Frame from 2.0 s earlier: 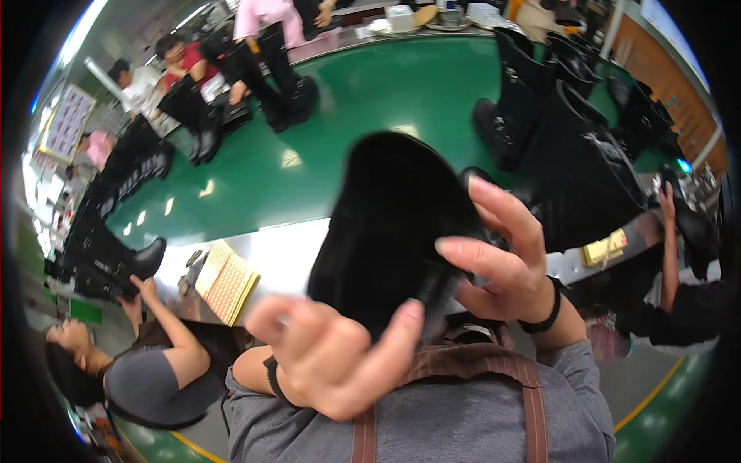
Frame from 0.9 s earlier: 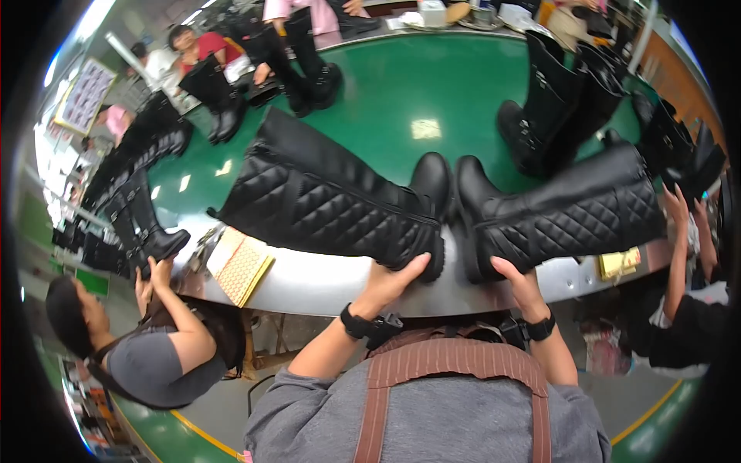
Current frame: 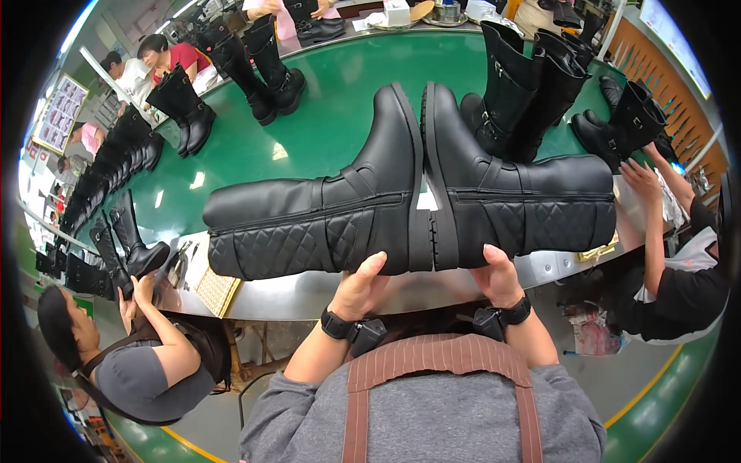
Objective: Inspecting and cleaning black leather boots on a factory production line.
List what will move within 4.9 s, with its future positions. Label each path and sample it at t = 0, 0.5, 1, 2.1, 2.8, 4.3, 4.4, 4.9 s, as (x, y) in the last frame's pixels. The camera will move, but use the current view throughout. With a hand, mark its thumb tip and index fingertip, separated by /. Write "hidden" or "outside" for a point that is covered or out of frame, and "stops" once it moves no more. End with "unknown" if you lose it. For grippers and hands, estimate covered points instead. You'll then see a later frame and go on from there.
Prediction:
black quilted tall boot (first pair, left foot): (330, 214) (314, 236) (345, 243) (351, 120) (353, 129) (365, 161) (340, 170) (291, 182)
black quilted tall boot (first pair, right foot): (509, 203) (527, 208) (456, 240) (459, 109) (453, 117) (424, 171) (411, 173) (367, 192)
left hand: (377, 255)/(398, 232) (412, 258)/(415, 232) (413, 288)/(395, 205) (332, 225)/(365, 204) (330, 228)/(359, 206) (371, 242)/(380, 226) (362, 244)/(349, 213) (375, 217)/(297, 193)
right hand: (489, 246)/(458, 234) (440, 244)/(440, 219) (465, 185)/(439, 179) (508, 214)/(477, 203) (500, 212)/(473, 203) (467, 244)/(438, 240) (462, 246)/(435, 242) (439, 263)/(420, 259)

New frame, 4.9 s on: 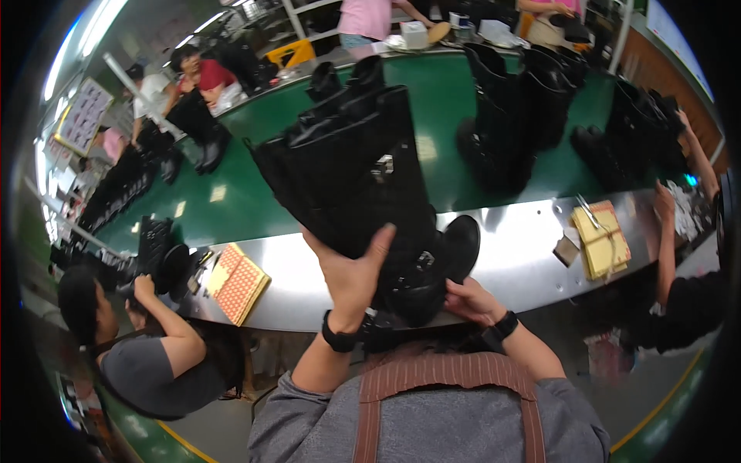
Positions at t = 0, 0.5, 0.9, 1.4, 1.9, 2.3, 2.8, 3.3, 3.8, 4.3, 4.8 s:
black quilted tall boot (first pair, left foot): (307, 197) (324, 160) (345, 146) (346, 151) (348, 150) (349, 152) (348, 152) (314, 162) (405, 222) (448, 145) (444, 159)
black quilted tall boot (first pair, right foot): (376, 208) (392, 199) (406, 191) (404, 197) (407, 197) (407, 200) (409, 199) (386, 203) (355, 217) (463, 251) (444, 254)
small metal thread snips: (588, 213) (584, 208) (604, 180) (413, 142) (404, 147) (401, 147) (440, 115) (569, 176) (566, 222) hidden hidden
left hand: (383, 231)/(312, 207) (382, 198)/(318, 180) (394, 187)/(324, 153) (394, 192)/(331, 159) (398, 196)/(342, 165) (400, 197)/(344, 163) (398, 198)/(338, 165) (373, 200)/(327, 184) (329, 203)/(310, 188) (437, 268)/(418, 209) (370, 217)/(366, 179)
right hand: (446, 278)/(429, 275) (593, 211)/(594, 206) (603, 194)/(608, 191) (433, 149)/(441, 128) (425, 154)/(429, 131) (421, 158)/(423, 132) (442, 136)/(452, 124) (575, 185)/(582, 183) (571, 217)/(576, 202) (521, 254)/(538, 156) (544, 273)/(540, 239)

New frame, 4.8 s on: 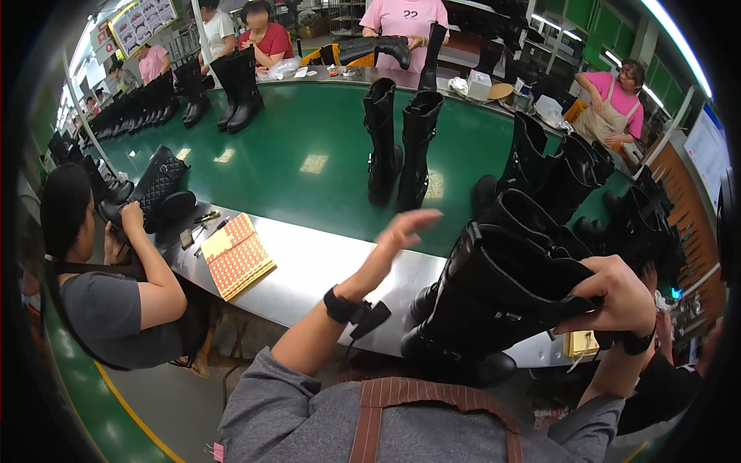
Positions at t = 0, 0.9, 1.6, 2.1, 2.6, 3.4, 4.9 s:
black quilted tall boot (first pair, left foot): (509, 220) (502, 218) (467, 173) (439, 113) (443, 120) stops
black quilted tall boot (first pair, right foot): (492, 301) (486, 294) (431, 154) (416, 103) (417, 111) stops
pair of black buckled tall boots: (399, 145) (333, 146) (327, 133) stops
black quilted tall boot (second pair, left foot): (515, 162) (515, 162) (515, 162) (515, 162) (515, 162) (515, 162) (430, 237)
black quilted tall boot (second pair, right foot): (564, 179) (564, 179) (564, 179) (564, 179) (564, 179) (564, 179) (578, 273)
left hand: (429, 247)/(426, 209) (346, 160)/(332, 159) (340, 215)/(344, 213) (344, 229)/(348, 229) (344, 228)/(349, 230) (342, 223)/(346, 225) (383, 278)/(380, 266)
right hand: (565, 336)/(570, 309) (558, 306)/(559, 288) (475, 86)/(515, 92) (429, 94)/(441, 80) (427, 61)/(436, 49) (518, 173)/(529, 150) (548, 312)/(551, 308)

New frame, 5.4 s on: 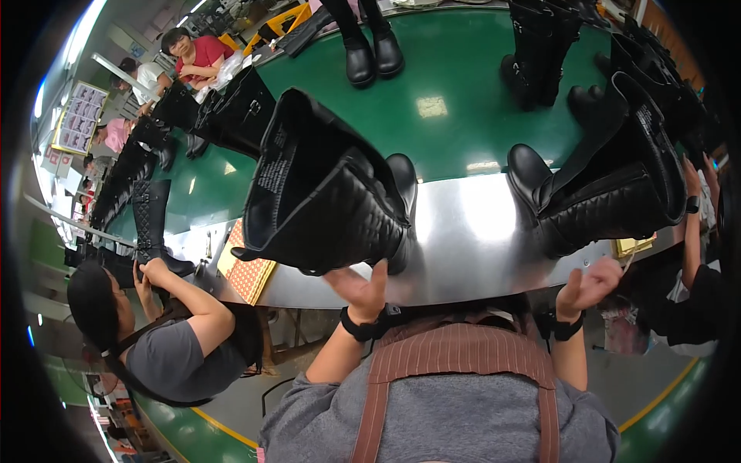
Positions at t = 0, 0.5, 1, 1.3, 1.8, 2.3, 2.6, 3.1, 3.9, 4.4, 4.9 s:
black quilted tall boot (second pair, left foot): (336, 203) (355, 218) (370, 236) (375, 237) (386, 232) (391, 224) (395, 226) (386, 224) (342, 203) (337, 209) (335, 188)
left hand: (373, 260)/(319, 240) (379, 352)/(384, 319) (339, 378)/(355, 361) (351, 370)/(367, 361) (365, 365)/(376, 355) (365, 376)/(384, 351) (364, 375)/(389, 347) (365, 369)/(383, 341) (412, 264)/(402, 249) (421, 255)/(410, 248) (422, 244)/(407, 233)
right hand: (574, 266)/(591, 264) (388, 182)/(387, 138) (414, 144)/(413, 172) (428, 211)/(446, 189) (401, 266)/(400, 259) (464, 268)/(430, 287) (487, 268)/(442, 292) (500, 239)/(503, 281) (421, 247)/(431, 263) (397, 244)/(412, 291) (411, 188)/(421, 246)

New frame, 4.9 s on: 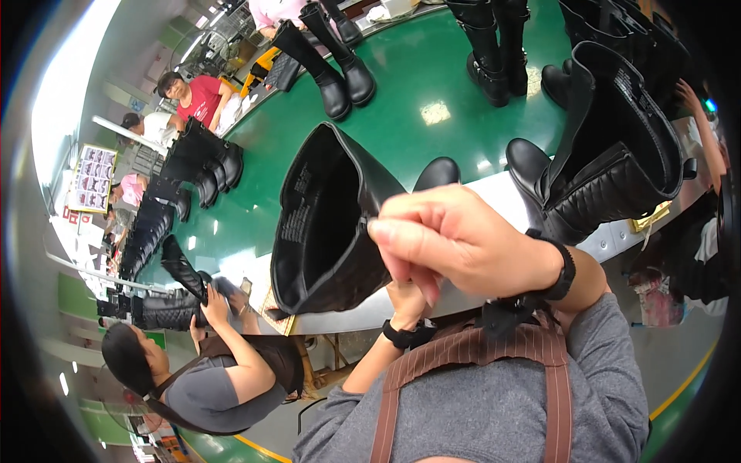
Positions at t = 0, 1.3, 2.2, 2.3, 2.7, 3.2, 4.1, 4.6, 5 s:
black quilted tall boot (second pair, left foot): (342, 220) (363, 207) (363, 207) (363, 207) (361, 207) (370, 220) (334, 225) (537, 244) (502, 199)
black quilted tall boot (second pair, right foot): (596, 156) (591, 160) (585, 166) (573, 166) (557, 174) (556, 182) (388, 253) (572, 193) (616, 181)
left hand: (437, 257)/(422, 248) (546, 227)/(545, 242) (415, 306)/(399, 301) (407, 292)/(384, 279) (437, 258)/(426, 236) (421, 244)/(434, 218) (451, 251)/(433, 225) (410, 223)/(411, 188) (395, 209)/(434, 193)
right hand: (388, 222)/(410, 269) (558, 243)/(558, 218) (558, 247)/(560, 209) (560, 251)/(559, 213) (531, 240)/(532, 207) (537, 226)/(510, 212) (494, 197)/(492, 161) (514, 183)/(481, 192) (505, 201)/(481, 196)

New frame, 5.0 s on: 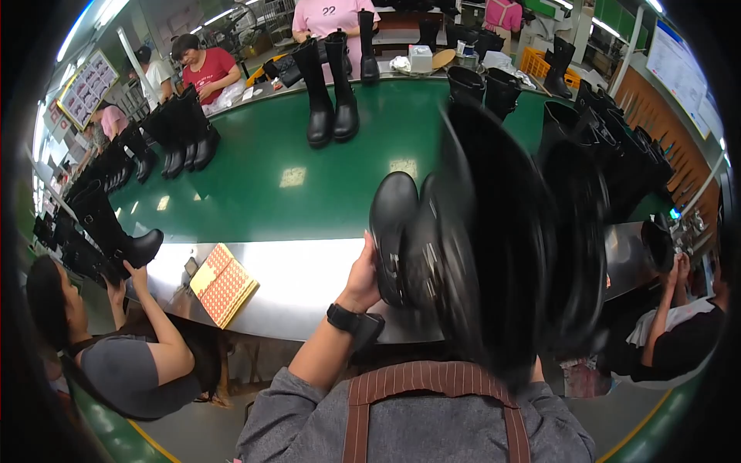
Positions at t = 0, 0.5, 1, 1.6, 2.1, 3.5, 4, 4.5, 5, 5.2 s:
black quilted tall boot (second pair, left foot): (463, 249) (375, 161) (376, 164) (377, 163) (368, 171) (368, 174) (441, 211) (484, 248) (497, 205) (502, 196)
black quilted tall boot (second pair, right foot): (562, 255) (455, 159) (456, 160) (465, 163) (462, 166) (464, 174) (514, 227) (531, 292) (555, 237) (554, 239)
left hand: (367, 234)/(403, 232) (348, 240)/(373, 228) (349, 242)/(373, 230) (352, 250)/(367, 233) (343, 242)/(363, 233) (352, 263)/(364, 245) (371, 252)/(399, 243) (406, 253)/(433, 259) (413, 262)/(412, 224) (421, 260)/(406, 218)
right hand: (461, 255)/(440, 247) (487, 243)/(464, 236) (489, 243)/(466, 234) (485, 250)/(463, 239) (487, 246)/(469, 235) (482, 262)/(471, 241) (457, 289)/(468, 240) (499, 262)/(488, 259) (521, 258)/(520, 236) (516, 257)/(515, 239)

